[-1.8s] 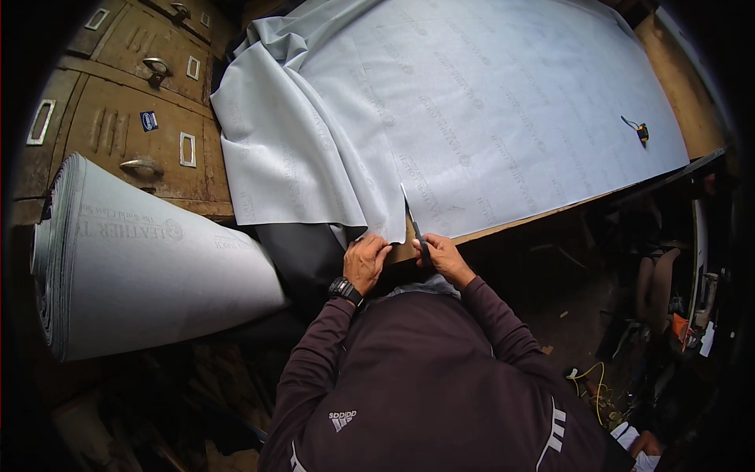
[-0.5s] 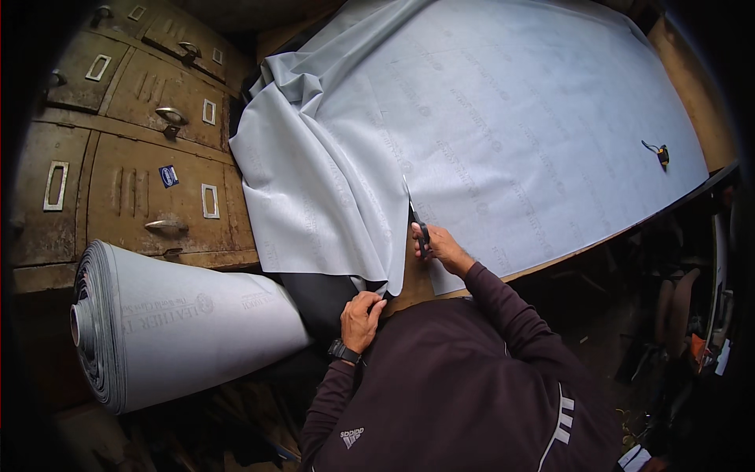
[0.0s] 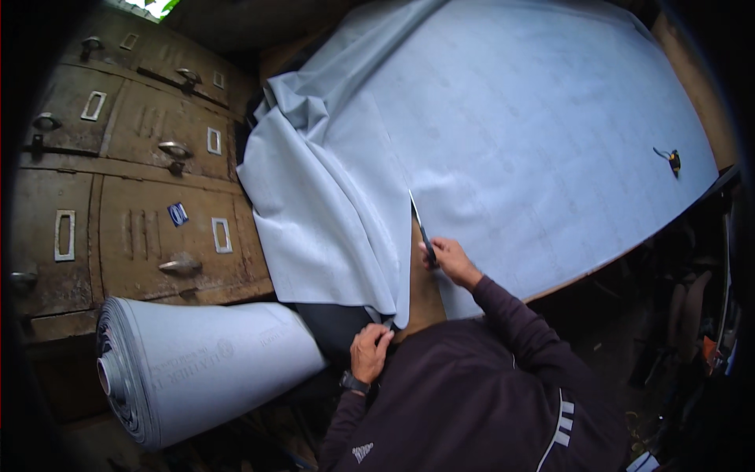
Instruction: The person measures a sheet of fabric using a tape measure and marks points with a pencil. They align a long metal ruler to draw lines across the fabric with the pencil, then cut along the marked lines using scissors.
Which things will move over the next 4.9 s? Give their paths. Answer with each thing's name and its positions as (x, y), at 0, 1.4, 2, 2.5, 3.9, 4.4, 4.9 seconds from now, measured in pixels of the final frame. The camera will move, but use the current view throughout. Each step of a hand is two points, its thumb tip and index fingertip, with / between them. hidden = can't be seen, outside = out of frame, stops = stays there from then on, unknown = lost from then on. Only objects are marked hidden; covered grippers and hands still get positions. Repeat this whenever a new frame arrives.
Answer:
black-handled scissors: (422, 234) (416, 198) (411, 194) (409, 185) (391, 144) (385, 129) (381, 115)
light grey-blue fabric sheet: (478, 159) (463, 145) (459, 145) (457, 138) (449, 119) (446, 113) (445, 110)
left hand: (391, 334)/(386, 334) (425, 268)/(416, 248) (390, 275)/(391, 267) (393, 278)/(392, 270) stops
right hand: (420, 241)/(423, 253) (418, 202)/(421, 220) (409, 202)/(415, 217) (410, 195)/(414, 209) (388, 153)/(397, 168) (380, 136)/(392, 151) (377, 117)/(385, 131)

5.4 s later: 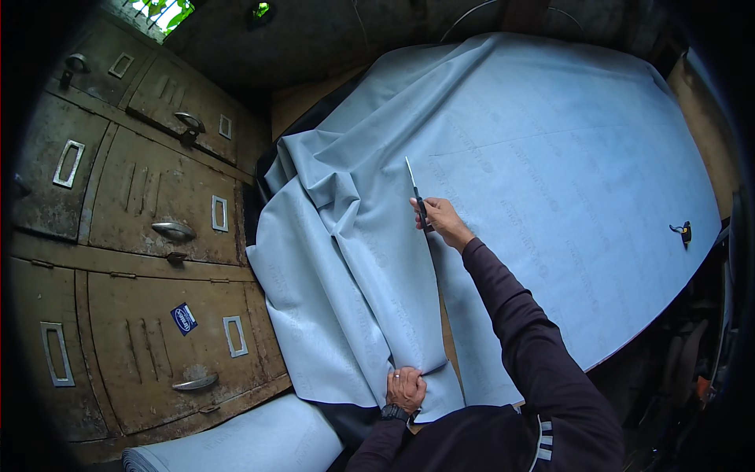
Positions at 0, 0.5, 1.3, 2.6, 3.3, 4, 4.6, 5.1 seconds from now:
black-handled scissors: (418, 197) (421, 198) (563, 431) (650, 405) (695, 366) (691, 376) (685, 383) (697, 362)
light grey-blue fabric sheet: (490, 206) (497, 207) (584, 243) hidden hidden hidden hidden hidden
yellow and black tape measure: (685, 234) (685, 234) (685, 234) (676, 234) (708, 264) (723, 282) (727, 287) (727, 287)
left hand: (419, 378)/(419, 372) (419, 377)/(418, 371) (413, 364)/(411, 352) (671, 246)/(675, 224) (703, 272)/(706, 257) (719, 287)/(724, 278) (698, 312)/(702, 304) (673, 282)/(669, 277)
right hand: (412, 199)/(419, 215) (415, 203)/(422, 218) (548, 439)/(546, 443) (647, 402)/(642, 406) (691, 367)/(691, 371) (695, 368)/(688, 375) (686, 379)/(685, 382) (694, 364)/(694, 366)

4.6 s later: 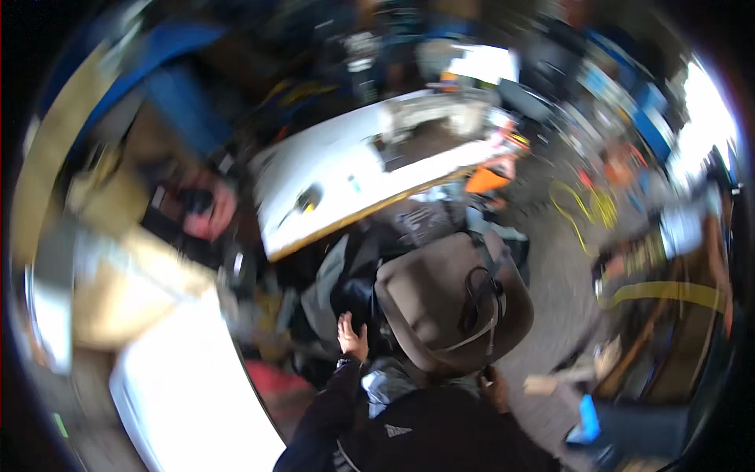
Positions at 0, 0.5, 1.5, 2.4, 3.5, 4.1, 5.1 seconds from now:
black-handled scissors: (488, 375) (455, 335) (339, 448) (276, 436) (278, 460) outside (263, 450)
light grey-blue fabric sheet: (189, 395) (189, 395) (189, 395) outside outside outside outside
left hand: (364, 326)/(349, 313) outside outside outside outside outside outside
right hand: (480, 379)/(485, 370) (457, 356)/(459, 338) (355, 458)/(361, 450) (289, 445)/(290, 437) (291, 469)/(290, 461) outside (278, 458)/(278, 453)

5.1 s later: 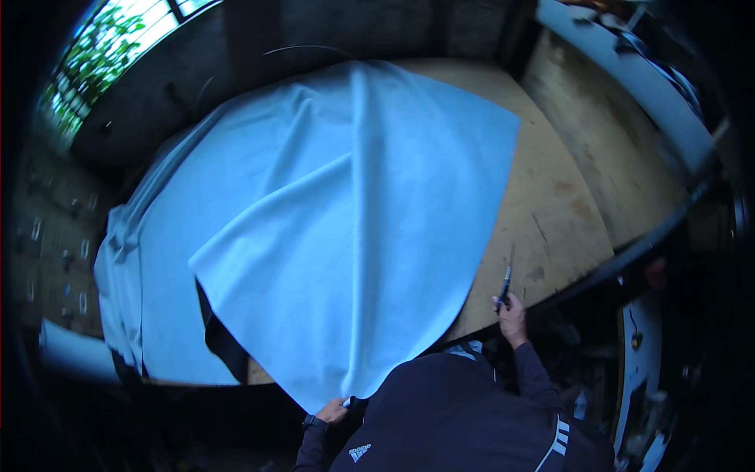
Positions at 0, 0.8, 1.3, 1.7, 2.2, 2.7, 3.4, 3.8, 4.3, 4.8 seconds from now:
black-handled scissors: (506, 283) (470, 213) (472, 211) (473, 226) (499, 247) (553, 289) (536, 285) (534, 286) (523, 283) (515, 280)
light grey-blue fabric sheet: (330, 224) (308, 233) (317, 227) (327, 243) (428, 255) stops
left hand: (348, 410)/(358, 405) (326, 400)/(321, 397) (243, 353)/(242, 361) (231, 430)/(237, 431) (304, 349)/(283, 346) (483, 296)/(457, 282) (501, 301)/(468, 282) unknown
right hand: (495, 298)/(497, 298) (474, 228)/(478, 219) (475, 228)/(482, 222) (479, 241)/(485, 232) (512, 262)/(509, 256) (569, 296)/(563, 295) (552, 294)/(548, 291) (551, 294)/(550, 291) (541, 292)/(540, 290) (533, 288)/(532, 288)

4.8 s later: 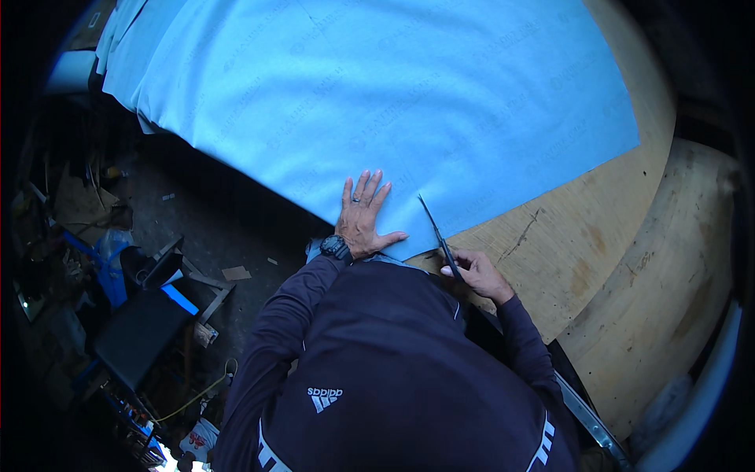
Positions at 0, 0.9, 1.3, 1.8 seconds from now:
black-handled scissors: (441, 241) (433, 222) (425, 206) (391, 142)
light grey-blue fabric sheet: (372, 112) (372, 112) (359, 91) (345, 56)
left hand: (403, 237)/(388, 182) (409, 245)/(413, 210) (419, 256)/(429, 223) (420, 255)/(431, 224)
right hand: (442, 270)/(446, 268) (435, 246)/(444, 257) (426, 235)/(432, 240) (390, 163)/(402, 173)

